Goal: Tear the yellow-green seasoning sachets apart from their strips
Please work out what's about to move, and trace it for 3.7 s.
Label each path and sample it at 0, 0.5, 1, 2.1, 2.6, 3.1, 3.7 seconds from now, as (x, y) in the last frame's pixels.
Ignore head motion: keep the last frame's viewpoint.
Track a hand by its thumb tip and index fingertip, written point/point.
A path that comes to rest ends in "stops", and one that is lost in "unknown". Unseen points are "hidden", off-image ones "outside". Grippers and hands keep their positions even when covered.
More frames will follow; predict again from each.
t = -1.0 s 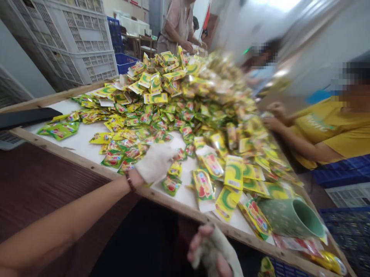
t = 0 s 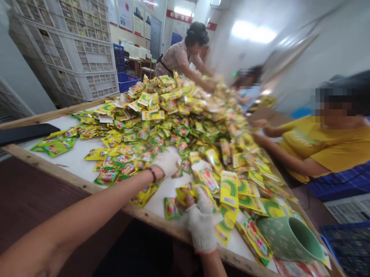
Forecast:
small yellow-green carton: (206, 197) (206, 197) hidden (203, 220) (193, 238) outside outside
bunch of yellow-green sachets: (186, 195) (183, 197) (210, 206) (217, 223) (200, 230) hidden hidden
left hand: (178, 167)/(176, 164) (180, 189)/(177, 185) (198, 200)/(203, 197) (185, 217)/(201, 204) (186, 237)/(196, 217) outside/(170, 254) outside/(166, 276)
right hand: (187, 194)/(190, 186) (185, 193)/(185, 192) (217, 208)/(213, 199) (215, 218)/(210, 212) (194, 243)/(193, 249) outside/(191, 266) outside

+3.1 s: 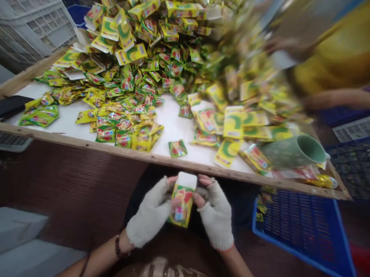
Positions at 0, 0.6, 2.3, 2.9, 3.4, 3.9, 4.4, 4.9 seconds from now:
small yellow-green carton: (182, 203) (180, 226) hidden hidden hidden hidden hidden hidden
small yellow-green carton: (205, 119) (205, 119) (205, 119) (205, 119) (205, 119) (205, 119) (214, 119) (192, 155)
green seasoning sachet: (177, 148) (177, 148) (181, 147) (187, 162) hidden hidden hidden hidden
bunch of yellow-green sachets: hidden hidden hidden (151, 132) (182, 161) (220, 152) (228, 151) (222, 155)
left hand: (181, 197)/(179, 180) (182, 213)/(179, 193) (177, 144)/(179, 141) (150, 141)/(157, 137) (175, 152)/(169, 153) (208, 137)/(205, 136) (211, 124)/(207, 104) (186, 160)/(194, 146)
right hand: (195, 194)/(197, 184) (191, 211)/(186, 203) unknown

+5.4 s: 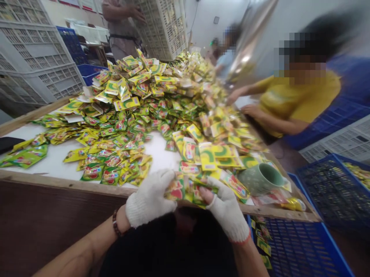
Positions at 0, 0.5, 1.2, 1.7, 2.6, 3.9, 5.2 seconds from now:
small yellow-green carton: (176, 189) (183, 194) (183, 202) (171, 250) outside hidden hidden
left hand: (174, 197)/(175, 184) (175, 198)/(179, 182) (180, 208)/(184, 186) (169, 243)/(164, 226) (168, 249)/(166, 260) (149, 161)/(151, 158) (139, 164)/(138, 170)
right hand: (199, 186)/(195, 181) (193, 187)/(190, 179) (185, 213)/(188, 224) (179, 240)/(179, 226) (179, 251)/(174, 254) (190, 213)/(186, 205) (169, 178)/(168, 171)

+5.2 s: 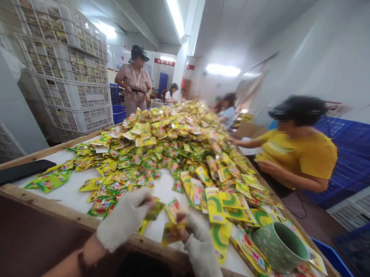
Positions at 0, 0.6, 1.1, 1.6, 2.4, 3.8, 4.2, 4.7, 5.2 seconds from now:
small yellow-green carton: (175, 211) (176, 216) (178, 213) (180, 226) (185, 247) outside outside outside outside
bunch of yellow-green sachets: (173, 232) (194, 218) (193, 229) (202, 225) (201, 236) hidden hidden hidden hidden
left hand: (152, 203)/(149, 210) (171, 210)/(171, 212) (179, 218)/(174, 211) (173, 233)/(181, 211) (177, 254)/(187, 230) outside/(171, 258) outside outside outside
right hand: (179, 225)/(177, 216) (193, 214)/(192, 208) (194, 221)/(193, 215) (204, 220)/(204, 217) (200, 223)/(200, 227) outside/(189, 270) outside outside outside

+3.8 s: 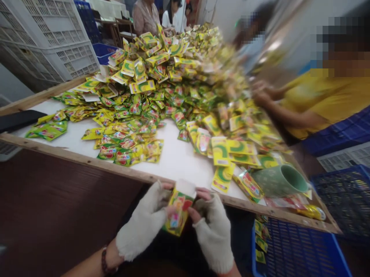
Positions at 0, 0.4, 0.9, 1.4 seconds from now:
small yellow-green carton: (179, 210) (171, 253) (166, 257) (165, 260)
left hand: (176, 206)/(177, 189) (172, 240)/(173, 231) (168, 230)/(167, 234) (162, 247)/(167, 243)
right hand: (191, 206)/(193, 196) (179, 241)/(175, 241) (181, 233)/(176, 239) (181, 255)/(174, 245)

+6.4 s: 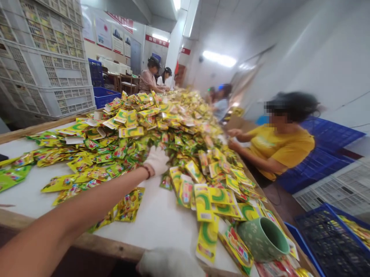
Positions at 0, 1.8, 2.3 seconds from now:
handful of yellow-green cartons: hidden (156, 117) (178, 163)
left hand: (171, 165)/(169, 162) (152, 127)/(158, 114) (175, 179)/(182, 150)

